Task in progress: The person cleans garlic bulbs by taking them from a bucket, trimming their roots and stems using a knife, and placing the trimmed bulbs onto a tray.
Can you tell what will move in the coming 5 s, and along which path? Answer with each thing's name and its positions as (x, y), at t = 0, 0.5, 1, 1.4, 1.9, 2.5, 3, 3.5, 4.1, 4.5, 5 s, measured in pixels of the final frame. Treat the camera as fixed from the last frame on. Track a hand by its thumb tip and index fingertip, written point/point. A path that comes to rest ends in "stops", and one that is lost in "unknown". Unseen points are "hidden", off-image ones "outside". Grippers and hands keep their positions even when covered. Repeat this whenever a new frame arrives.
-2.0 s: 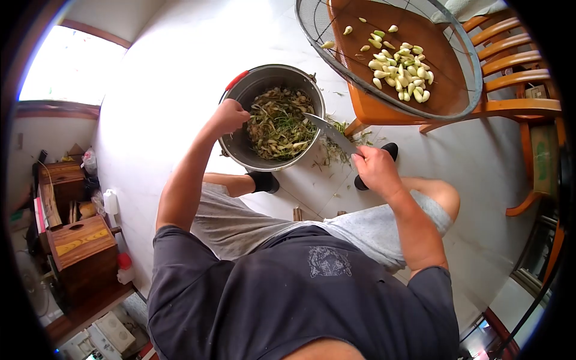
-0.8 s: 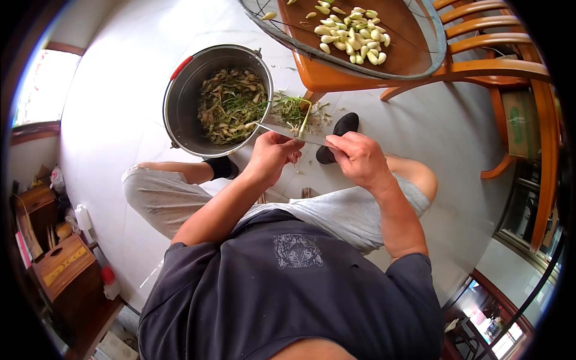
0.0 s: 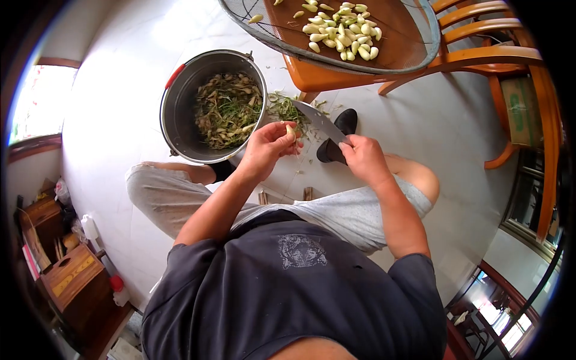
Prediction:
steel kitchen knife: (324, 124) (288, 112) (280, 114) (278, 124) (277, 129) (279, 131) (304, 113) (299, 118) (289, 121) (286, 117) (274, 106)
plump garlic bulb: (291, 132) (271, 121) (280, 119) hidden hidden hidden (275, 117) (268, 61) outside stops
small greenish garlic bulb: hidden hidden hidden hidden hidden hidden hidden hidden hidden (203, 79) (254, 106)
left hand: (294, 133)/(295, 128) (264, 119)/(264, 119) (274, 116)/(276, 116) (281, 125)/(285, 119) (285, 128)/(290, 127) (285, 131)/(294, 132) (277, 120)/(278, 107) (242, 15)/(241, 19) (218, 98)/(220, 95) (208, 80)/(208, 80) (253, 110)/(253, 108)
right hand: (343, 144)/(348, 149) (312, 137)/(309, 132) (311, 138)/(308, 130) (312, 142)/(307, 128) (310, 143)/(305, 130) (311, 140)/(308, 129) (328, 134)/(331, 137) (323, 136)/(329, 140) (312, 134)/(317, 135) (310, 131)/(313, 133) (308, 130)/(304, 121)

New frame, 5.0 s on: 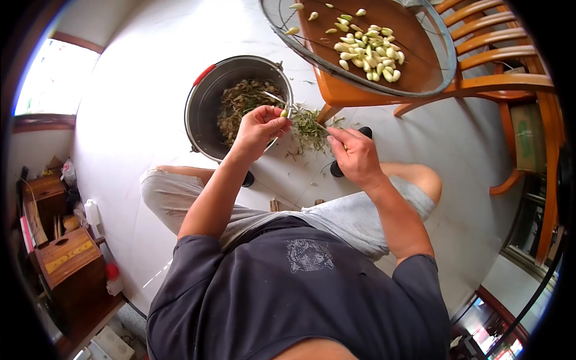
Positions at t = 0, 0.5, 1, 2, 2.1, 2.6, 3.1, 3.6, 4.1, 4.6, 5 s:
steel kitchen knife: (304, 115) (309, 124) (311, 127) (322, 116) (317, 119) (315, 126) (326, 132) (322, 131) (309, 131) (313, 128) (308, 122)
small greenish garlic bulb: (284, 113) hidden hidden (296, 120) (299, 121) (297, 123) (346, 64) hidden hidden hidden hidden
left hand: (283, 117)/(283, 115) (302, 125)/(306, 127) (303, 129)/(308, 129) (296, 123)/(292, 118) (299, 124)/(294, 119) (301, 125)/(296, 122) (344, 72)/(339, 59) (235, 86)/(234, 88) (235, 104)/(237, 101) (238, 108)/(239, 106) (239, 90)/(241, 91)
right hand: (333, 141)/(331, 132) (339, 146)/(336, 134) (341, 147)/(340, 142) (342, 142)/(340, 138) (339, 143)/(336, 138) (340, 147)/(340, 146) (344, 150)/(349, 154) (343, 150)/(348, 153) (331, 145)/(334, 146) (334, 143)/(338, 146) (329, 141)/(333, 142)

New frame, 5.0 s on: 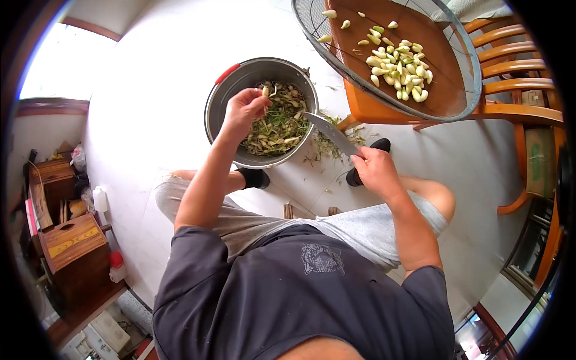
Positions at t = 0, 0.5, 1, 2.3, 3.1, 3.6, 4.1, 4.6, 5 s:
steel kitchen knife: (335, 136) (331, 134) (330, 145) (348, 132) (332, 141) (345, 143) (351, 145) (346, 148) (337, 147)
pale garlic bulb: (265, 92) (323, 139) hidden (331, 140) (332, 142) (333, 144) (383, 87) hidden hidden
left hand: (266, 96)/(268, 97) (322, 143)/(322, 138) (322, 139)/(325, 136) (329, 136)/(327, 132) (332, 145)/(332, 148) (335, 146)/(335, 152) (385, 96)/(377, 98) (264, 89)/(262, 93) (262, 113)/(261, 110)
right hand: (355, 157)/(357, 158) (357, 161)/(355, 150) (360, 165)/(360, 154) (366, 158)/(363, 155) (361, 164)/(359, 154) (365, 166)/(368, 165) (368, 165)/(372, 168) (366, 167)/(369, 169) (358, 164)/(359, 163)

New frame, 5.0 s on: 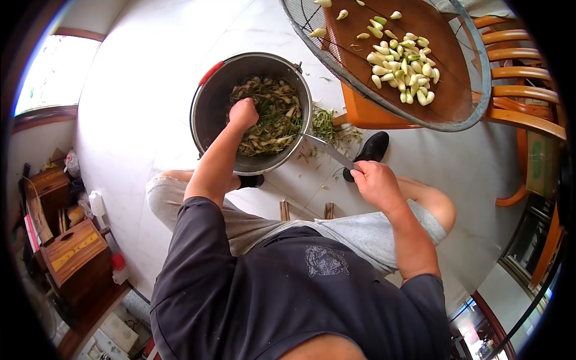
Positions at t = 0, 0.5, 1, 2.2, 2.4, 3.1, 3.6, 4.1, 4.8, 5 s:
steel kitchen knife: (333, 153) (331, 141) (316, 149) (350, 142) (347, 140) (339, 142) (341, 139) (323, 143) (319, 141) (336, 134)
slender garlic bulb: hidden (245, 97) hidden (312, 142) (311, 139) (321, 143) (332, 174) (333, 178) stops
left hand: (252, 111)/(250, 108) (250, 100)/(246, 97) (303, 142)/(304, 139) (311, 142)/(311, 134) (309, 142)/(306, 136) (318, 148)/(317, 144) (331, 175)/(330, 168) (337, 181)/(332, 180) (333, 174)/(332, 177) (330, 174)/(332, 170)
right hand: (356, 172)/(357, 170) (356, 168)/(356, 164) (349, 174)/(348, 162) (369, 168)/(370, 168) (365, 172)/(363, 167) (359, 173)/(356, 164) (344, 176)/(347, 165) (336, 176)/(337, 160) (335, 173)/(338, 160) (340, 171)/(340, 161)

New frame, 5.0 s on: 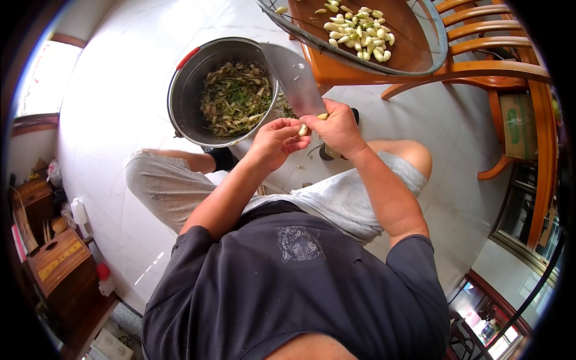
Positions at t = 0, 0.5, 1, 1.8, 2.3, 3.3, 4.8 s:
steel kitchen knife: (299, 85) (303, 79) (302, 79) (326, 66) (319, 70) (297, 100) (292, 119)
slender garlic bulb: (303, 130) (301, 127) (300, 128) (312, 116) (310, 115) (284, 103) hidden
left hand: (298, 125)/(300, 123) (294, 124)/(296, 121) (293, 123)/(293, 117) (289, 102)/(289, 103) (304, 115)/(305, 114) (284, 105)/(280, 102) (218, 77)/(218, 73)
right hand: (306, 119)/(305, 111) (306, 116)/(304, 108) (307, 118)/(303, 110) (318, 109)/(319, 95) (318, 105)/(318, 100) (320, 122)/(323, 122) (315, 132)/(322, 134)

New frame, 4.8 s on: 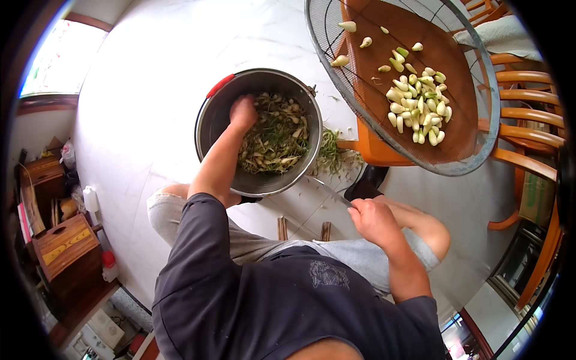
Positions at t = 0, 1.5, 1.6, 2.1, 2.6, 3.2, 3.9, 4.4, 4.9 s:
steel kitchen knife: (331, 191) (329, 199) (330, 200) (359, 178) (356, 179) (336, 187) (356, 187) (349, 193) (332, 188)
long-stemmed garlic bulb: hidden hidden hidden (322, 171) (306, 163) (322, 170) (329, 170) (396, 130) (396, 130)
left hand: (252, 108)/(253, 102) (328, 188)/(332, 189) (328, 188)/(332, 187) (329, 194)/(331, 184) (318, 180)/(312, 174) (331, 186)/(325, 184) (340, 195)/(338, 184) (349, 122)/(349, 116) (243, 106)/(240, 100)
right hand: (352, 211)/(357, 211) (359, 216)/(361, 206) (360, 216)/(362, 205) (375, 203)/(374, 198) (371, 212)/(369, 203) (361, 212)/(360, 203) (370, 209)/(373, 210) (366, 214)/(370, 216) (353, 208)/(355, 206)

